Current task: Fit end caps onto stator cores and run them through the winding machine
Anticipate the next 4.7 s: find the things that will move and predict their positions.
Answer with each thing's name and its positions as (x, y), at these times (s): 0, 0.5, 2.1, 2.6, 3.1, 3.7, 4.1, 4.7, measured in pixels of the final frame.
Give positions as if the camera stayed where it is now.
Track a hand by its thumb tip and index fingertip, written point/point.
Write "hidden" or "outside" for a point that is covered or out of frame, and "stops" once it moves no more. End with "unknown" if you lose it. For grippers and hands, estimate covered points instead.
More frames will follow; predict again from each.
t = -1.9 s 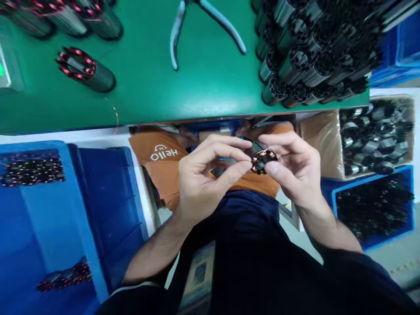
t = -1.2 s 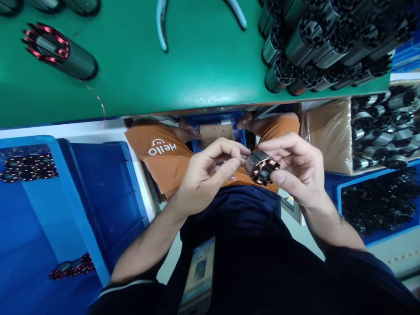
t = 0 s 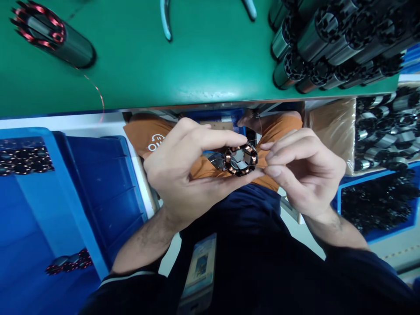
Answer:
stator core with copper windings: (240, 159) (234, 159) (257, 176) (251, 175) (250, 174) (248, 173) (247, 172) (155, 53)
left hand: (265, 165)/(248, 143) (271, 170)/(248, 143) (258, 189)/(268, 183) (255, 180)/(262, 173) (252, 179)/(261, 166) (249, 177)/(263, 171) (244, 180)/(255, 171) outside
right hand: (255, 171)/(260, 164) (259, 161)/(263, 160) (283, 180)/(274, 190) (279, 198)/(278, 176) (279, 195)/(300, 178) (289, 199)/(282, 175) (271, 182)/(285, 183) (213, 189)/(222, 154)

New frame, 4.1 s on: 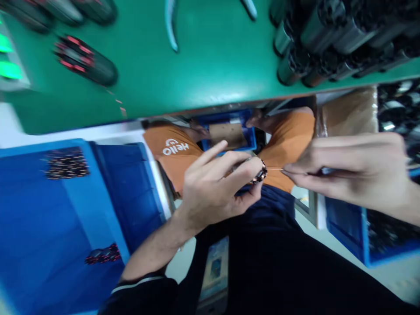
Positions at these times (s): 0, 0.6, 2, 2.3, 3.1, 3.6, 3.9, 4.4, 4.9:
stator core with copper windings: (255, 171) (165, 66) stops
stator core with red windings: hidden hidden (306, 133) (309, 138) (276, 158) (270, 168) (261, 172) (252, 154) (249, 161)
left hand: (252, 178)/(262, 169) (102, 3)/outside unknown
right hand: (279, 180)/(295, 180) (219, 186)/(229, 153) (319, 134)/(302, 105) (311, 149)/(314, 103) (272, 179)/(282, 131) (270, 181)/(267, 130) (279, 156)/(284, 153) (266, 166)/(274, 163) (251, 163)/(256, 149)

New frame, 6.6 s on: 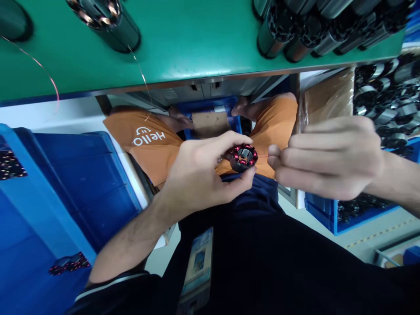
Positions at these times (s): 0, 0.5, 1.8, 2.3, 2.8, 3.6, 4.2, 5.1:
stator core with red windings: (243, 157) (246, 157) (208, 142) (46, 9) stops
stator core with copper windings: hidden hidden hidden hidden hidden (277, 111) (273, 126) (257, 140)
left hand: (249, 165)/(258, 151) (251, 161)/(260, 148) (207, 148)/(205, 141) unknown

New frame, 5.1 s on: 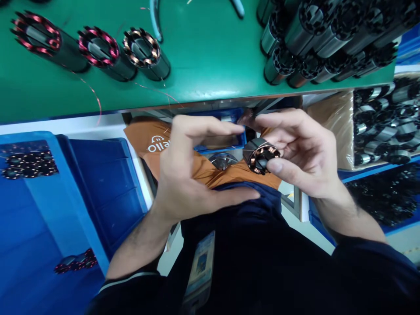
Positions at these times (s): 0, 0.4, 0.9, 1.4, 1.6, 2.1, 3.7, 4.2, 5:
stator core with copper windings: (262, 156) (249, 154) (234, 153) (236, 156) (241, 159) (254, 162) (253, 166) (255, 167) (256, 165)
right hand: (257, 184)/(260, 119) (254, 166)/(263, 160) (247, 167)/(253, 156) (243, 157)/(239, 138) (248, 152)/(244, 150) (265, 171)/(273, 167) (275, 181)/(301, 177) unknown

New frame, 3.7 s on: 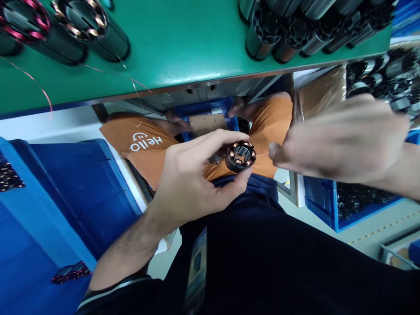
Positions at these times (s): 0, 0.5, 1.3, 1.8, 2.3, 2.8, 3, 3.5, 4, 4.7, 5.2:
stator core with copper windings: (241, 156) (243, 157) (244, 154) (170, 76) (144, 21) stops
left hand: (241, 162)/(253, 144) (245, 163)/(258, 146) (238, 162)/(254, 162) (187, 92)/(181, 87) unknown

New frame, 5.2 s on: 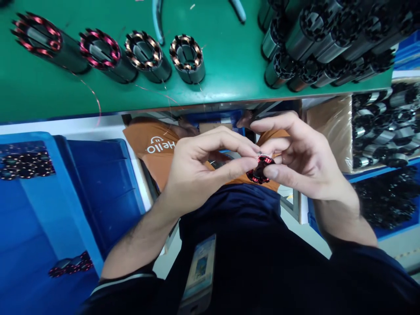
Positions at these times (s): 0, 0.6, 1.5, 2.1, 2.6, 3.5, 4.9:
stator core with red windings: (261, 168) (255, 173) (229, 157) (229, 164) (244, 159) (246, 175) (250, 168)
left hand: (263, 165)/(256, 158) (267, 191)/(283, 152) (264, 163)/(243, 137) (252, 161)/(247, 145) (235, 141)/(242, 152) (250, 179)/(263, 172) (245, 170)/(256, 174)
right hand: (260, 181)/(253, 127) (257, 184)/(247, 134) (247, 171)/(259, 166) (239, 163)/(242, 153) (255, 175)/(264, 169) (250, 186)/(284, 185) (270, 180)/(273, 183)

